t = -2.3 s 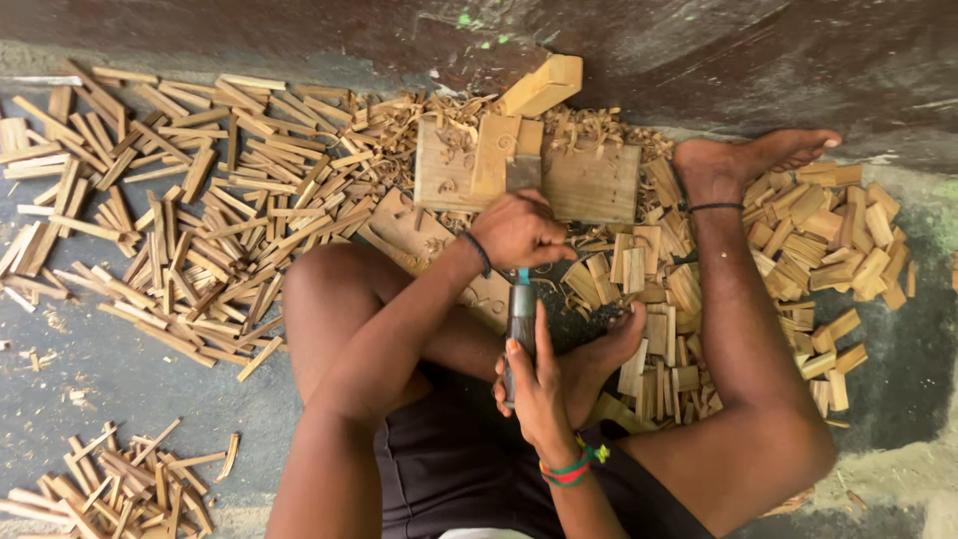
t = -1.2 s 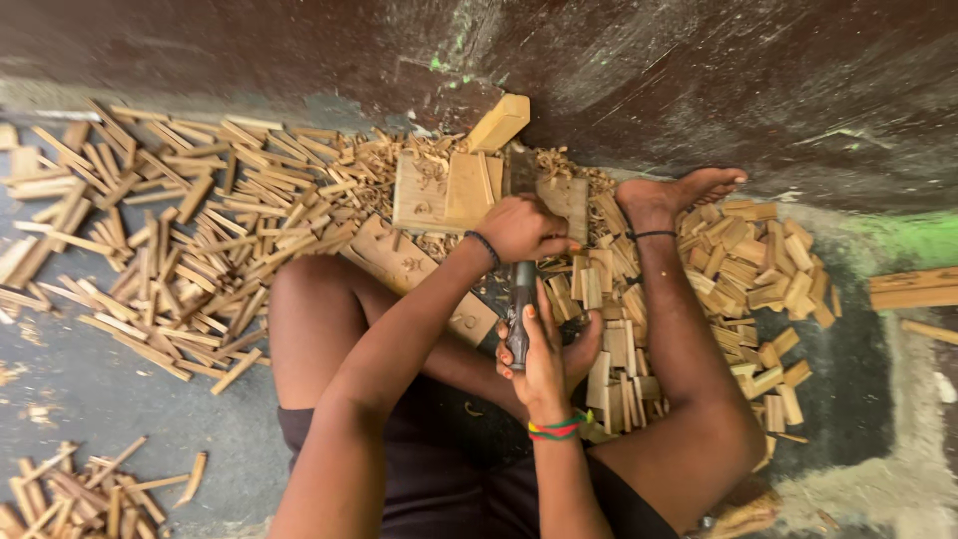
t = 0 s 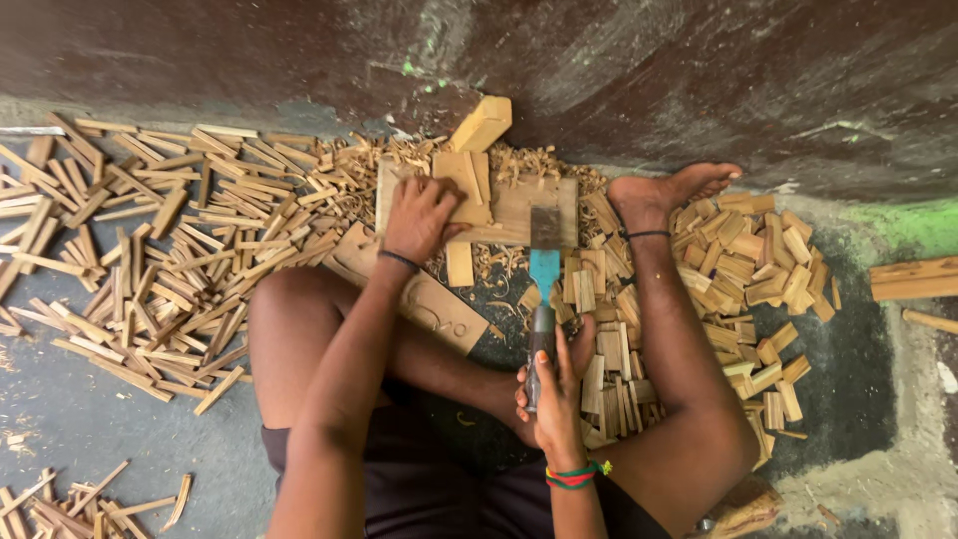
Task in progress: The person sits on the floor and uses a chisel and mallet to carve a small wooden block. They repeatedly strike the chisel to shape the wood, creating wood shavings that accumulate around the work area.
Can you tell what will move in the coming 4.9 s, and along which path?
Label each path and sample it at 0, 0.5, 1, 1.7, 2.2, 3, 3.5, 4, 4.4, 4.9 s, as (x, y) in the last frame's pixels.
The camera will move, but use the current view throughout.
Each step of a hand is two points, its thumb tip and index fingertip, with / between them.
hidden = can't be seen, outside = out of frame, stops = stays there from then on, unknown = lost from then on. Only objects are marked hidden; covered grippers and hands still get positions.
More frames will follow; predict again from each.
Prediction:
wide chisel with turquoise blade and dark handle: (545, 296) (525, 302) (536, 303) (530, 307) (530, 308) (501, 308) (485, 301) (480, 275) (475, 249) (498, 258)
left hand: (469, 227)/(461, 194) (476, 210)/(449, 167) (471, 208)/(451, 171) (473, 213)/(456, 179) (497, 227)/(474, 185) (542, 290)/(524, 289) (529, 287)/(504, 285) (524, 267)/(494, 261) (523, 236)/(502, 236) (535, 252)/(529, 237)
right hand: (542, 354)/(556, 325) (523, 361)/(540, 331) (532, 362)/(550, 332) (526, 364)/(545, 334) (530, 370)/(546, 337) (514, 373)/(523, 333) (484, 369)/(504, 329) (476, 346)/(497, 308) (463, 300)/(485, 268) (488, 309)/(504, 272)

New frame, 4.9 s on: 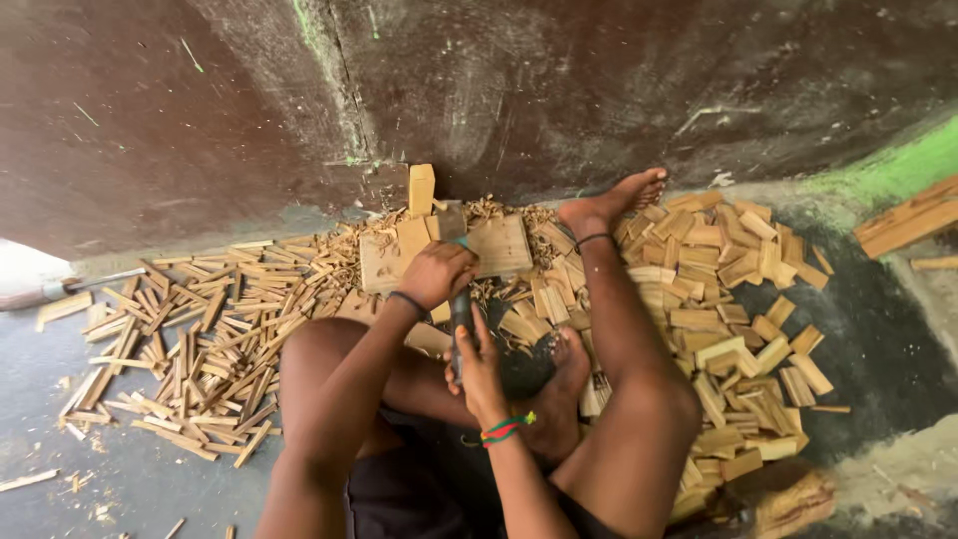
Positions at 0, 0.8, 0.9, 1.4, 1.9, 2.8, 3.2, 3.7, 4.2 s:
wide chisel with turquoise blade and dark handle: (458, 284) (551, 278) (540, 280) (505, 266) (522, 273) (489, 282) (501, 287) stops
left hand: (484, 272)/(478, 261) (333, 272)/(316, 271) (360, 262)/(346, 263) (422, 241)/(406, 215) (413, 272)/(403, 254) (411, 259)/(398, 237) (441, 259)/(421, 227) (446, 269)/(430, 238) (438, 268)/(421, 239)
right hand: (458, 327)/(472, 300) (533, 323)/(550, 296) (522, 329)/(541, 298) (491, 305)/(514, 280) (503, 307)/(512, 290) (474, 324)/(500, 297) (492, 333)/(512, 308) (495, 337)/(516, 313) (495, 338)/(511, 318)

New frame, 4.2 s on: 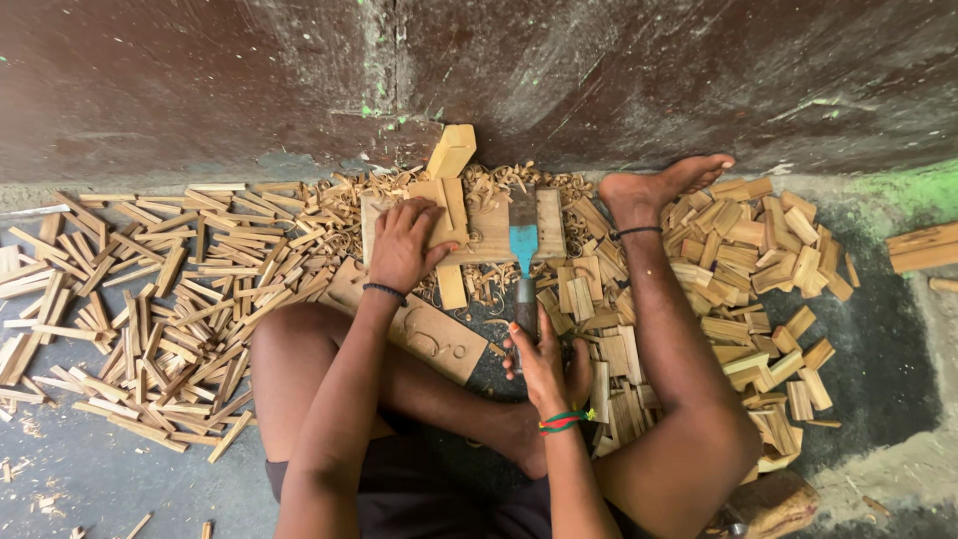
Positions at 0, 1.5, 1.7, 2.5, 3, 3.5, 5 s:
wide chisel with turquoise blade and dark handle: (525, 274) (540, 305) (538, 310) (491, 330) (483, 326) (477, 290) (524, 307)
left hand: (457, 243)/(440, 205) (469, 250)/(441, 191) (519, 290)/(508, 237) (534, 315)/(507, 317) (526, 308)/(502, 311) (520, 272)/(491, 277) (452, 232)/(447, 204)
right hand: (511, 326)/(527, 301) (526, 362)/(542, 334) (528, 376)/(555, 336) (506, 391)/(515, 351) (488, 388)/(504, 346) (476, 350)/(497, 310) (524, 363)/(539, 333)

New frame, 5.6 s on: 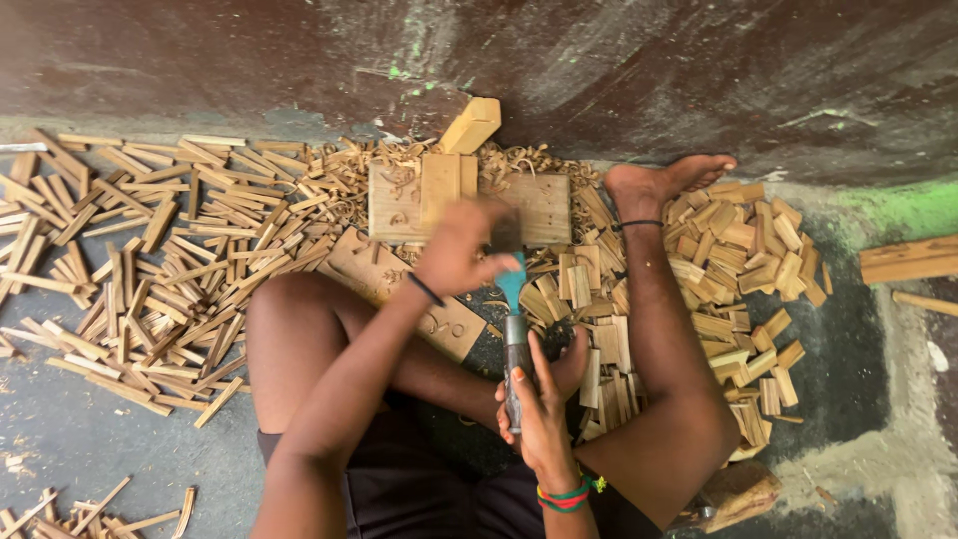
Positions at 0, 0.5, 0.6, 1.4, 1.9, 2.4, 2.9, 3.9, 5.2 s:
wide chisel with turquoise blade and dark handle: (513, 308) (491, 306) (492, 308) (479, 298) (481, 258) (491, 258) (488, 296) (558, 275) (506, 306)
left hand: (518, 268)/(509, 212) (537, 293)/(514, 288) (537, 288)/(515, 288) (525, 279)/(493, 278) (521, 241)/(499, 240) (545, 247)/(519, 240) (534, 280)/(514, 274) (463, 219)/(457, 186) (480, 231)/(453, 182)
right hand: (514, 373)/(532, 335) (502, 372)/(514, 331) (505, 373)/(517, 332) (476, 366)/(499, 323) (478, 310)/(499, 275) (502, 308)/(506, 275) (496, 356)/(508, 316) (552, 330)/(565, 300) (508, 370)/(524, 331)

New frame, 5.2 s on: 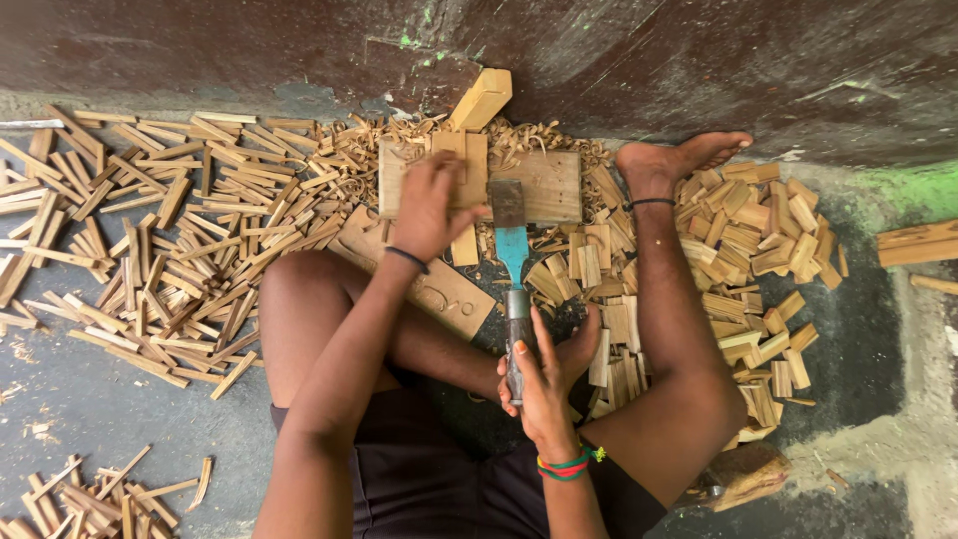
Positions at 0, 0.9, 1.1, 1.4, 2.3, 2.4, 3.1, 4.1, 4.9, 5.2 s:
wide chisel with turquoise blade and dark handle: (516, 283) (488, 280) (487, 271) (486, 266) (504, 237) (532, 242) (553, 254) (496, 275) (477, 277) (490, 253)
left hand: (491, 208)/(464, 157) (535, 256)/(513, 252) (529, 245)/(504, 247) (531, 245)/(499, 238) (528, 222)/(517, 208) (504, 224)/(489, 207) (471, 184)/(440, 154) (539, 267)/(524, 257) (517, 260)/(507, 256) (532, 235)/(520, 230)
right hand: (518, 346)/(534, 308) (492, 344)/(507, 303) (488, 337)/(506, 295) (485, 330)/(505, 291) (506, 293)/(521, 262) (524, 302)/(544, 272) (533, 313)/(560, 283) (502, 340)/(514, 303) (484, 340)/(498, 301) (500, 310)/(511, 276)

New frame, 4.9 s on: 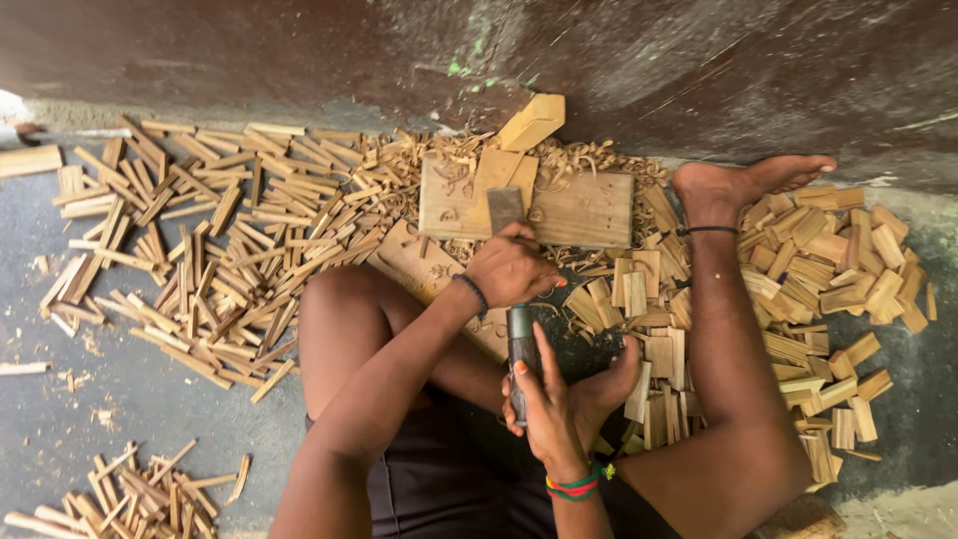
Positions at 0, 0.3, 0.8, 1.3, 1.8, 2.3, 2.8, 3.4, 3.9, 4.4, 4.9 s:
wide chisel with turquoise blade and dark handle: (516, 299) (531, 276) (539, 272) (539, 259) (618, 280) (570, 283) (571, 264) (569, 277) (564, 282) (570, 275) (570, 275)
thin wooden strip: (521, 180) (521, 180) (520, 180) (519, 181) (519, 182) (398, 242) (81, 483) hidden hidden hidden hidden
left hand: (559, 285)/(548, 278) (577, 259)/(564, 252) (583, 258)/(568, 253) (582, 242)/(569, 235) (507, 200)/(478, 171) (381, 280)/(366, 274) (106, 502)/(95, 516) (418, 304)/(391, 276) (524, 218)/(519, 185) (524, 221)/(508, 168) (294, 171)/(258, 149)
right hand: (519, 367)/(536, 325) (537, 338)/(552, 300) (547, 336)/(560, 299) (550, 321)/(560, 286) (595, 343)/(623, 306) (542, 334)/(580, 303) (539, 297)/(554, 283) (535, 311)/(545, 307) (530, 315)/(538, 312) (534, 313)/(543, 308) (536, 312)/(544, 303)

